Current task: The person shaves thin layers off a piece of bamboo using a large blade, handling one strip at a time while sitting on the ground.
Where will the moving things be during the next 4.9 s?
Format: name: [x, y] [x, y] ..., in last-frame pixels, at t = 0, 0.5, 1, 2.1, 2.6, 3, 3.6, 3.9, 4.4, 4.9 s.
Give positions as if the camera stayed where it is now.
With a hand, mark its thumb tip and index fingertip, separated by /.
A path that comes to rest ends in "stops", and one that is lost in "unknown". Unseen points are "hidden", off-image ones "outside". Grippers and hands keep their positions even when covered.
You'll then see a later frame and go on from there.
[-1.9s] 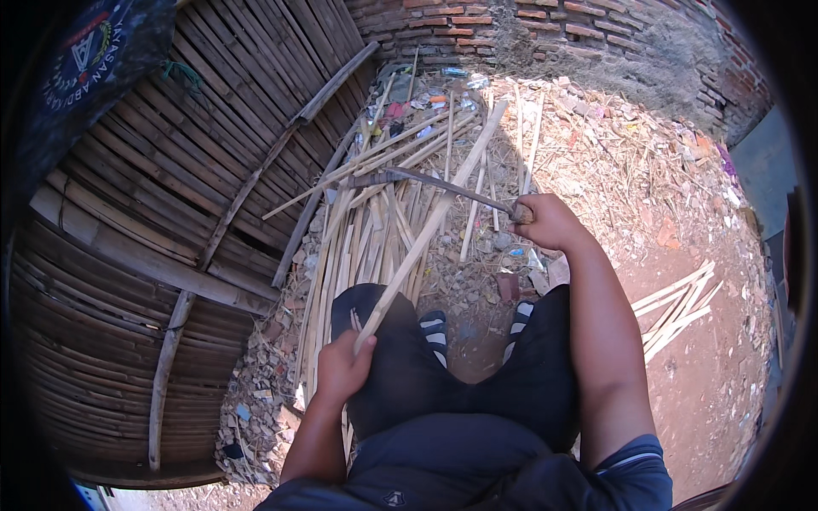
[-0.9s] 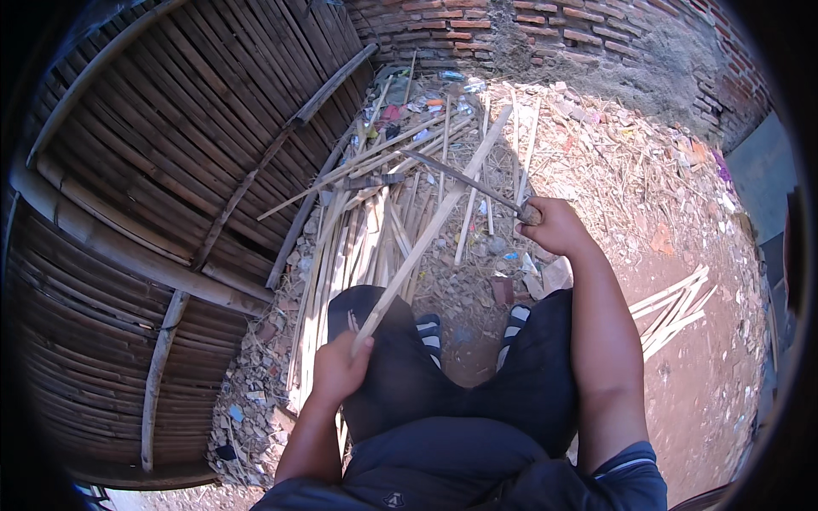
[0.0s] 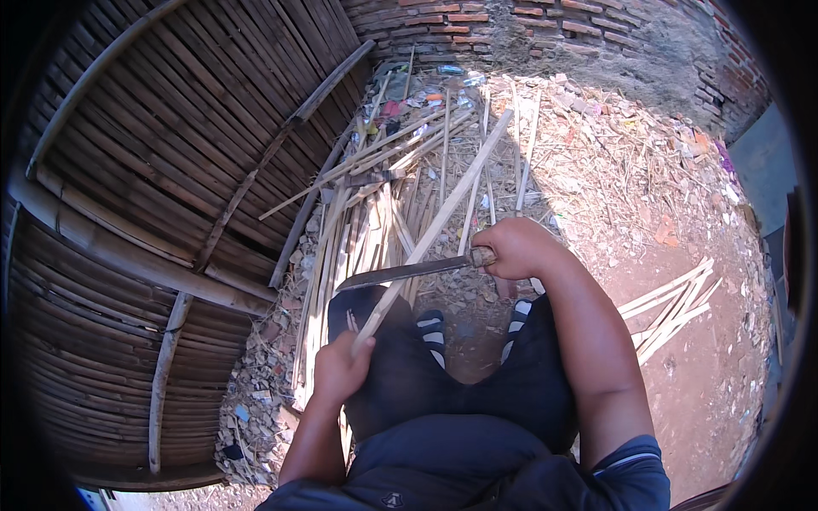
machete with wooden handle: [417, 270] [435, 237] [474, 181] [490, 163] [422, 251] [442, 208] [487, 155] [409, 273] [443, 212] [484, 163]
right hand: [490, 266]/[488, 245] [501, 255]/[503, 234] [523, 229]/[528, 210] [526, 220]/[532, 203] [491, 260]/[491, 238] [503, 244]/[503, 222] [520, 212]/[527, 199] [484, 264]/[482, 244] [504, 242]/[508, 223] [524, 213]/[534, 203]

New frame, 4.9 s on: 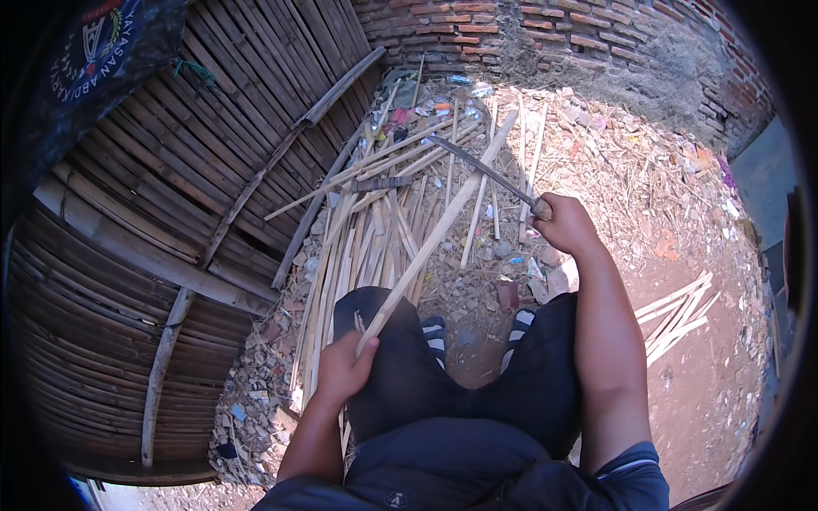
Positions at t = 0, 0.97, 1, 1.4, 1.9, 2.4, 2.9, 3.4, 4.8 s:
machete with wooden handle: [491, 174] [417, 272] [413, 277] [496, 166] [493, 169] [438, 221] [421, 276] [456, 210] [454, 204]
right hand: [528, 224]/[538, 214] [489, 274]/[489, 256] [489, 273]/[489, 255] [530, 223]/[538, 210] [529, 223]/[536, 206] [504, 248]/[506, 233] [493, 276]/[495, 256] [511, 246]/[513, 227] [511, 241]/[514, 224]

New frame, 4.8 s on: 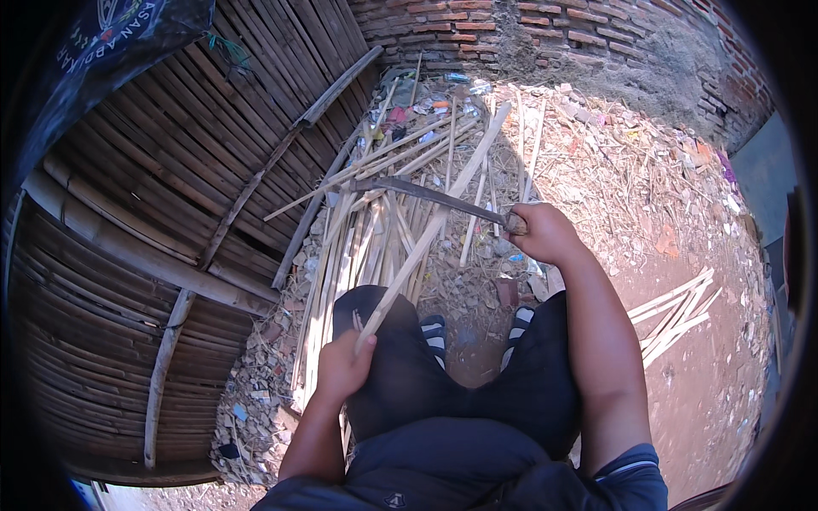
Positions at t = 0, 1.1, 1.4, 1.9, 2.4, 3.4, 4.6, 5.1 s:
machete with wooden handle: [452, 202] [492, 169] [421, 269] [452, 211] [486, 172] [418, 272] [440, 228] [494, 165]
right hand: [510, 238]/[513, 222] [528, 225]/[532, 208] [493, 268]/[495, 248] [507, 246]/[511, 228] [518, 226]/[523, 206] [497, 265]/[491, 248] [502, 250]/[503, 232] [525, 219]/[534, 208]

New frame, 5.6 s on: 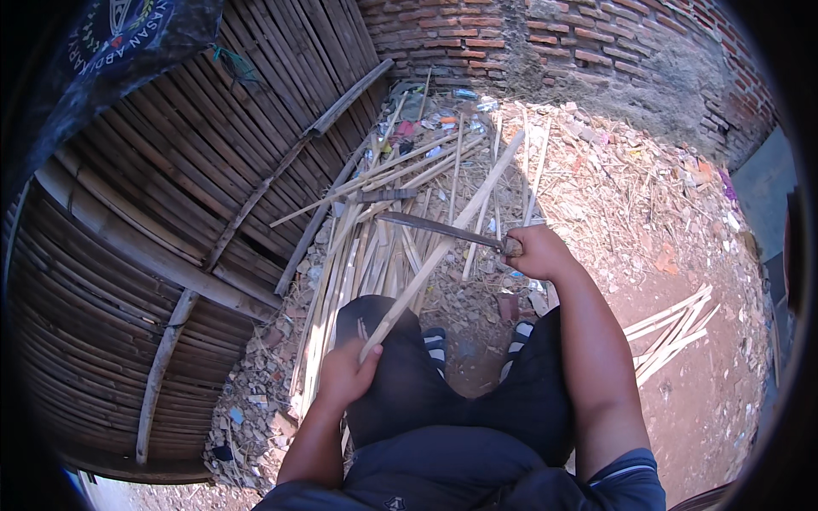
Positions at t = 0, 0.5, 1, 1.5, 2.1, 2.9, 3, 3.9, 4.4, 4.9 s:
long pale bamboo strip: [450, 238] [451, 240] [449, 237] [448, 240] [448, 240] [467, 229] [458, 227] [446, 231] [438, 214] [443, 219]
machete with wooden handle: [450, 231] [427, 272] [476, 202] [445, 230] [414, 275] [477, 200] [447, 224] [410, 286] [397, 279] [413, 257]
left hand: [379, 349]/[368, 354] [380, 347]/[370, 352] [380, 345]/[371, 351] [378, 346]/[370, 351] [378, 347]/[369, 353] [404, 358]/[388, 355] [403, 355]/[387, 355] [406, 337]/[388, 344] [410, 330]/[391, 336] [409, 332]/[392, 338]
right hand: [507, 261]/[509, 246] [496, 280]/[494, 264] [520, 247]/[526, 233] [498, 263]/[502, 248] [484, 282]/[483, 264] [530, 245]/[534, 233] [520, 257]/[519, 245] [471, 300]/[474, 281] [466, 293]/[465, 272] [479, 278]/[477, 257]

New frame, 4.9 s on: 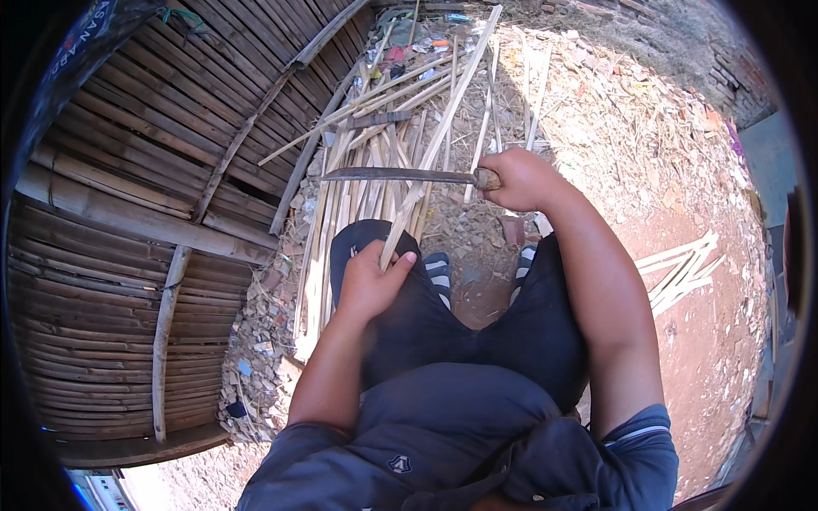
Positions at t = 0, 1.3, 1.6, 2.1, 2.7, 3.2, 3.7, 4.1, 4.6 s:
long pale bamboo strip: [441, 133] [441, 144] [432, 142] [437, 132] [442, 129] [431, 141] [411, 152] [415, 148] [421, 153]
machete with wooden handle: [410, 175] [392, 205] [401, 169] [396, 195] [409, 141] [425, 118] [400, 176] [379, 193] [405, 149]
left hand: [410, 257]/[392, 265] [415, 269]/[390, 268] [413, 266]/[388, 268] [410, 263]/[386, 267] [408, 266]/[385, 271] [369, 274]/[352, 279] [350, 297]/[336, 299] [362, 301]/[349, 303] [356, 299]/[343, 298]
right hand: [483, 195]/[480, 173] [471, 206]/[470, 185] [473, 199]/[473, 180] [478, 194]/[472, 175] [484, 174]/[484, 157] [493, 171]/[487, 154] [494, 192]/[481, 176] [471, 197]/[465, 182] [488, 190]/[479, 176]

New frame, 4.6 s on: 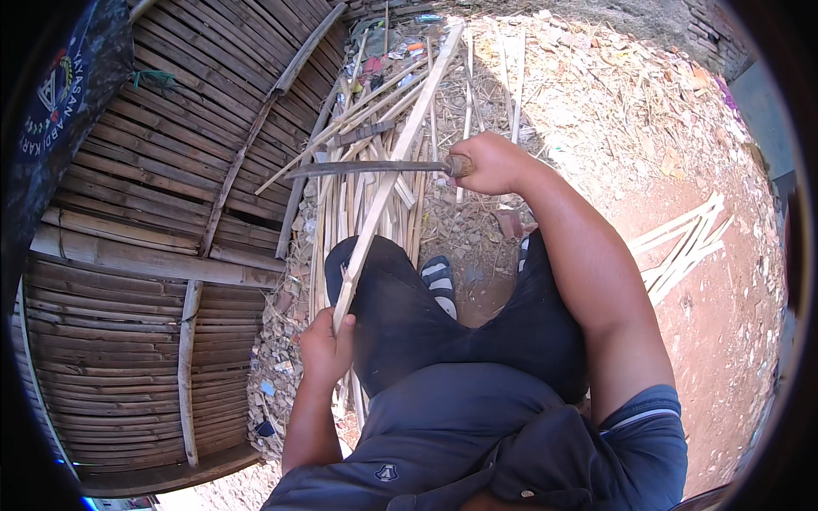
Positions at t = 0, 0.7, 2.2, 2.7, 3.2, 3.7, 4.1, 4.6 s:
long pale bamboo strip: [395, 166] [378, 176] [372, 177] [382, 190] [373, 179] [370, 181] [364, 172] [362, 181]
machete with wooden handle: [377, 166] [390, 154] [412, 103] [455, 72] [447, 83] [447, 77] [400, 154] [418, 105]
left hand: [351, 315]/[341, 315] [340, 327]/[333, 326] [323, 339]/[318, 341] [320, 342]/[313, 342] [305, 331]/[291, 327] [307, 326]/[294, 323] [306, 326]/[294, 324] [306, 335]/[294, 332]
right hand: [464, 192]/[454, 180] [468, 173]/[464, 163] [479, 149]/[478, 130] [501, 128]/[506, 116] [502, 130]/[508, 119] [501, 133]/[506, 118] [479, 161]/[475, 146] [498, 132]/[495, 114]

